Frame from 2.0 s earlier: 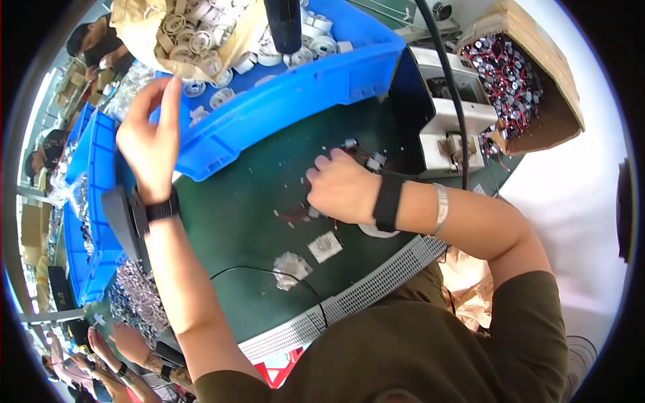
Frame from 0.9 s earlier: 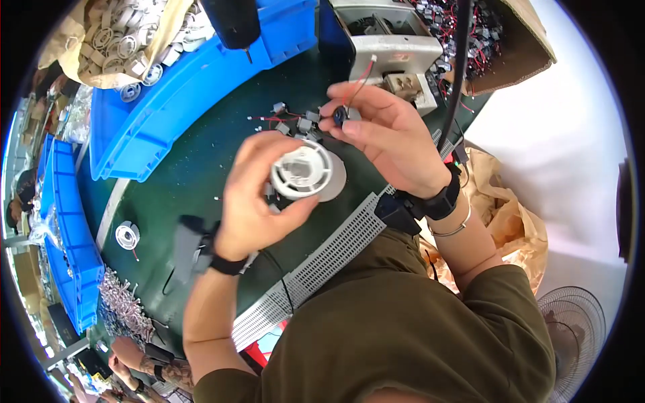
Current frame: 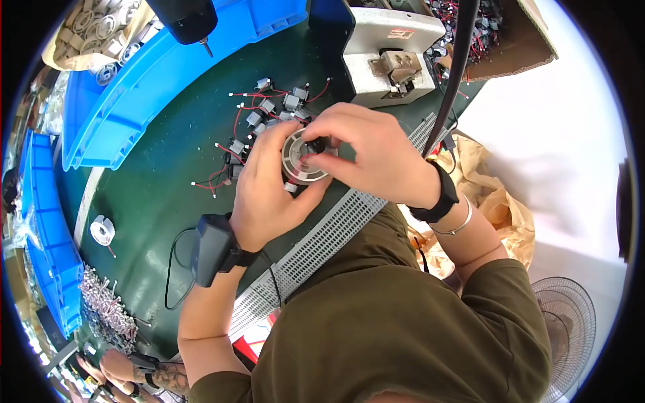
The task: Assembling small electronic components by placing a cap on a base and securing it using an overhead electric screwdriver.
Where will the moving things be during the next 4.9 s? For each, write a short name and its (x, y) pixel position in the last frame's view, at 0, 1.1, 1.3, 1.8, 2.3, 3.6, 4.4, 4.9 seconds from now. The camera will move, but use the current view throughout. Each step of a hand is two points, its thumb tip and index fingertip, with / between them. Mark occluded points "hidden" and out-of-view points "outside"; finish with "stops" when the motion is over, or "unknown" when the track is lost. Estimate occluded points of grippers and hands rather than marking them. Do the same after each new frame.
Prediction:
black electric screwdriver: (185, 16) (383, 13) (459, 49) (446, 54) (485, 79) (441, 65) outside outside
round white plastic housing: (305, 156) (312, 154) (311, 153) (312, 153) (316, 153) (310, 157) (105, 230) (105, 230)
small grey motor with red wires: (315, 144) (306, 155) (300, 157) (295, 160) (307, 156) (314, 155) hidden hidden
left hand: (322, 178)/(299, 122) (310, 186)/(303, 155) (302, 184)/(301, 155) (299, 186)/(299, 158) (306, 183)/(301, 154) (320, 181)/(313, 156) (69, 148)/(59, 143) (122, 44)/(116, 36)

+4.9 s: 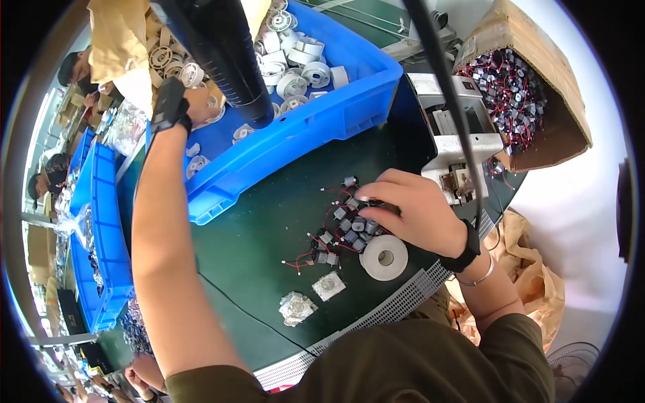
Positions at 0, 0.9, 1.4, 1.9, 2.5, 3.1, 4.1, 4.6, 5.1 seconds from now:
black electric screwdriver: (220, 45) (220, 45) (220, 45) (412, 100) (494, 145) (522, 175) (476, 182) (467, 192) (459, 163)
round white plastic housing: (211, 104) (392, 261) (388, 261) (390, 258) (389, 254) (390, 254) (389, 257) (388, 257) (297, 235)
small grey motor with red wires: (365, 205) (399, 250) (385, 255) (383, 253) (379, 251) (383, 250) (387, 252) (387, 253) (292, 229)
left hand: (211, 96)/(203, 85) (383, 265)/(376, 234) (379, 266)/(376, 239) (376, 265)/(380, 250) (369, 266)/(376, 250) (374, 265)/(380, 250) (381, 268)/(385, 249) (384, 268)/(385, 251) (300, 234)/(272, 211)
right hand: (370, 210)/(367, 195) (403, 250)/(396, 226) (377, 154)/(376, 111) (587, 105)/(536, 50) (532, 148)/(533, 123) (555, 186)/(541, 137) (464, 190)/(437, 126) (421, 216)/(419, 147) (537, 156)/(477, 85)

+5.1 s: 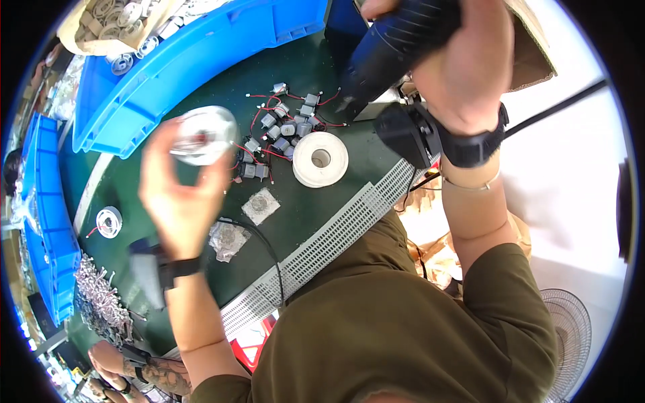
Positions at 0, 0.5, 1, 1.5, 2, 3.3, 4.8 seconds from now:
black electric screwdriver: (398, 42) outside outside outside outside (419, 27) (416, 91)
round white plastic housing: (203, 136) (116, 203) stops
round white plastic housing: hidden hidden hidden (238, 152) (315, 162) (321, 161) (313, 159)
small grey motor with red wires: (202, 137) hidden hidden hidden (123, 195) hidden hidden
small grey motor with red wires: hidden hidden (266, 70) (329, 116) (334, 145) (316, 164) (312, 157)
left hand: (217, 150)/(182, 124) (108, 50)/(104, 38) unknown

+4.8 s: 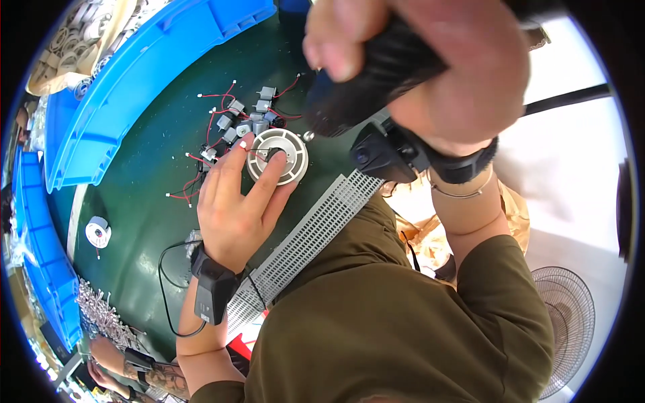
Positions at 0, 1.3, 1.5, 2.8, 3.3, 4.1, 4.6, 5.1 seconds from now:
black electric screwdriver: (388, 69) (405, 43) (400, 40) (102, 18) (102, 18) (102, 18) (102, 18) (198, 10)
round white plastic housing: (277, 157) (291, 153) (290, 154) hidden hidden (88, 233) stops
round white plastic housing: hidden hidden hidden hidden (90, 30) (282, 161) stops
small grey motor with red wires: hidden hidden hidden hidden (291, 83) (286, 141) (280, 155) (277, 156)
right hand: (301, 34)/(306, 10) (274, 133)/(266, 113) (319, 47)/(287, 48) (207, 108)/(203, 98) (296, 101)/(286, 74) (304, 152)/(284, 127) (286, 109)/(265, 76) unknown

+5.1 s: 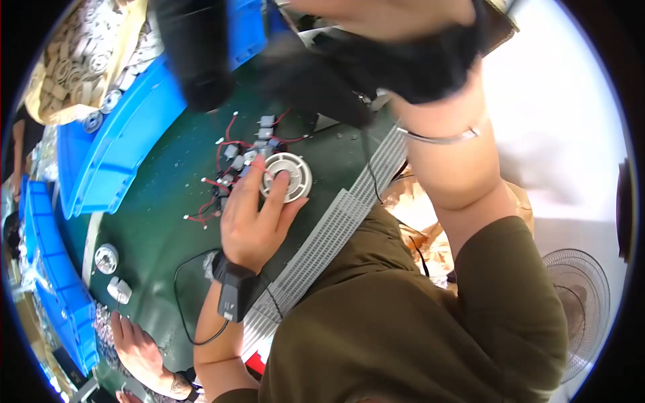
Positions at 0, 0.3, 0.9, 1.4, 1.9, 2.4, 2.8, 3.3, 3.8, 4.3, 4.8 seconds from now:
black electric screwdriver: (197, 45) (403, 42) (398, 53) (381, 73) (368, 77) (368, 80) (346, 82) (221, 31) stops
round white plastic housing: (285, 177) (281, 181) (279, 182) (284, 179) (288, 175) (291, 175) (292, 174) (104, 240) (105, 244) stops
small grey motor with red wires: (283, 176) (279, 179) (278, 181) (282, 177) (287, 174) (290, 175) (292, 173) (102, 241) hidden hidden hidden
left hand: (295, 199)/(283, 174) (288, 202)/(277, 175) (285, 203)/(277, 177) (295, 201)/(281, 176) (300, 198)/(286, 175) (302, 198)/(288, 174) (306, 198)/(290, 175) (108, 240)/(97, 235) (102, 63)/(102, 59) (113, 49)/(112, 46) (114, 104)/(94, 80)

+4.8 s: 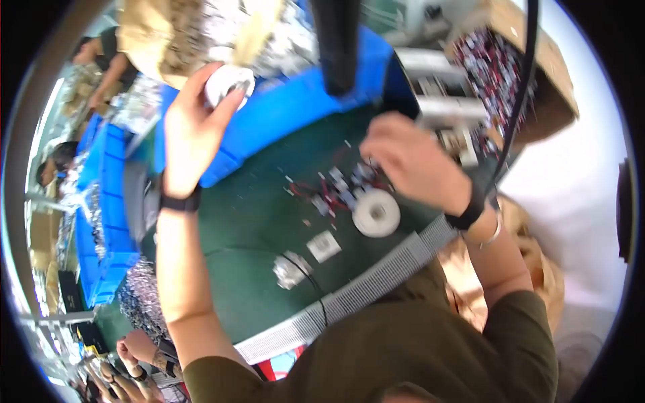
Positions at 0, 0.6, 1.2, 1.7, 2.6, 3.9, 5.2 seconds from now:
black electric screwdriver: (338, 40) (338, 40) (338, 40) (338, 40) (409, 98) (481, 166) (474, 151)
round white plastic housing: (230, 87) (380, 216) (372, 212) (376, 213) (370, 212) (372, 213) (379, 213)
small grey motor with red wires: hidden (410, 164) (382, 203) (383, 209) (369, 211) (371, 212) (379, 212)
left hand: (244, 101)/(225, 71) (378, 231)/(385, 201) (380, 235)/(367, 183) (387, 233)/(369, 194) (367, 232)/(371, 211) (372, 231)/(373, 212) (378, 235)/(377, 215)
right hand: (380, 158)/(369, 153) (418, 169)/(403, 142) (392, 213)/(383, 191) (383, 222)/(380, 203) (488, 12)/outside (516, 171)/(459, 65) (390, 164)/(383, 113)

